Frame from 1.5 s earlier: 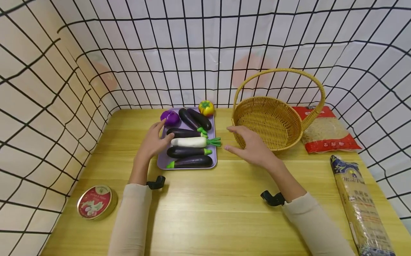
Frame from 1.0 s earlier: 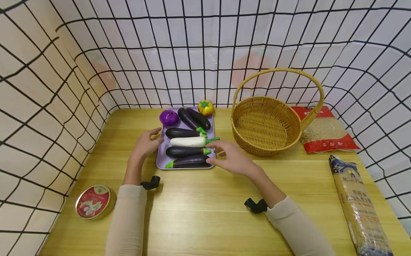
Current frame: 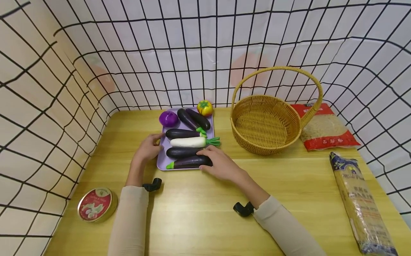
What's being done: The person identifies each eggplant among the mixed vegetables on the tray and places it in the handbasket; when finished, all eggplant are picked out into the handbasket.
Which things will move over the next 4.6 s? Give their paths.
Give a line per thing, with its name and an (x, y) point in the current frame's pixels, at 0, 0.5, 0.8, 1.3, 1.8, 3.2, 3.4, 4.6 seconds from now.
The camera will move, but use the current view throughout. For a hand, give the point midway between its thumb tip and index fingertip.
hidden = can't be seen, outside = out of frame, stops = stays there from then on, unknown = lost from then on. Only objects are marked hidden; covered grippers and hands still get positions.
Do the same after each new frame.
dark eggplant with green stem: (191, 163) (197, 157) (212, 144) (249, 123) (257, 111) (259, 114) stops
right hand: (201, 160) (209, 155) (226, 143) (261, 123) (269, 111) (257, 123) (247, 127) (205, 151)

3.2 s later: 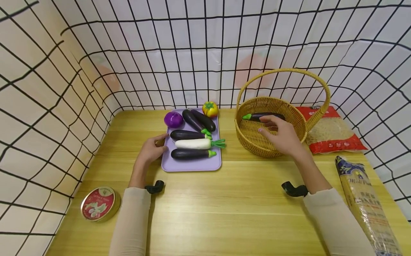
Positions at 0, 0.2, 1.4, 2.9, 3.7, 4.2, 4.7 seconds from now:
dark eggplant with green stem: (192, 154) (192, 154) (192, 154) (192, 155) (223, 140) (254, 125) (263, 123)
right hand: (262, 125) (252, 129) (208, 152) (204, 154) (234, 141) (265, 127) (274, 123)

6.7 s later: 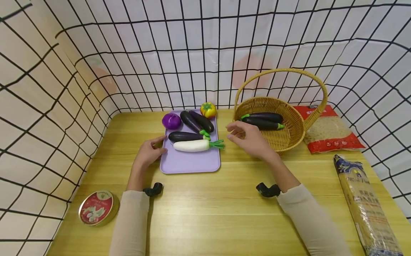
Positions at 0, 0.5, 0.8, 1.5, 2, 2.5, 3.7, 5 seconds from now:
dark eggplant with green stem: (187, 137) (187, 137) (187, 137) (187, 138) (187, 141) (187, 141) (220, 130) (262, 131)
right hand: (229, 133) (214, 134) (209, 134) (200, 135) (198, 138) (198, 141) (232, 129) (269, 130)

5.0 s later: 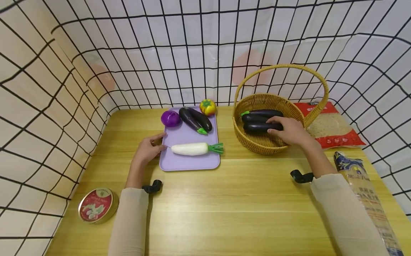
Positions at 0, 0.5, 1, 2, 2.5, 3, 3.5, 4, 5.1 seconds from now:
dark eggplant with green stem: (191, 121) (191, 121) (191, 121) (191, 121) (191, 121) (190, 122) (190, 121) (189, 122) (219, 121)
right hand: (269, 127) (267, 129) (266, 124) (223, 124) (212, 125) (203, 126) (200, 126) (200, 129) (235, 126)

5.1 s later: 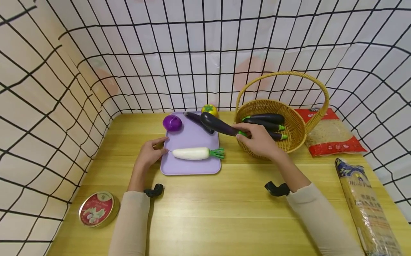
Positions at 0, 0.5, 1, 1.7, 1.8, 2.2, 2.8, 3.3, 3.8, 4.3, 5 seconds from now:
dark eggplant with green stem: (221, 126) (250, 130) (262, 137) (264, 144) stops
right hand: (236, 131) (266, 133) (277, 139) (275, 142) (274, 142) (262, 135) (226, 130) (214, 127) (210, 125) (208, 125) (215, 124)

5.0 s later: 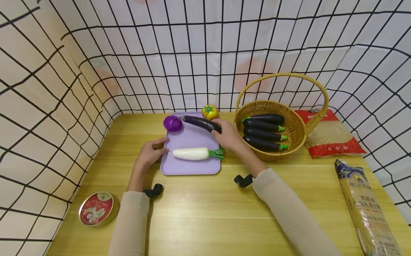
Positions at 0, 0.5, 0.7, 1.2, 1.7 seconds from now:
slender eggplant with grayish stem: (202, 123) (217, 127) (233, 128) (260, 128) (266, 134)
right hand: (215, 125) (232, 129) (247, 130) (278, 132) (283, 136)

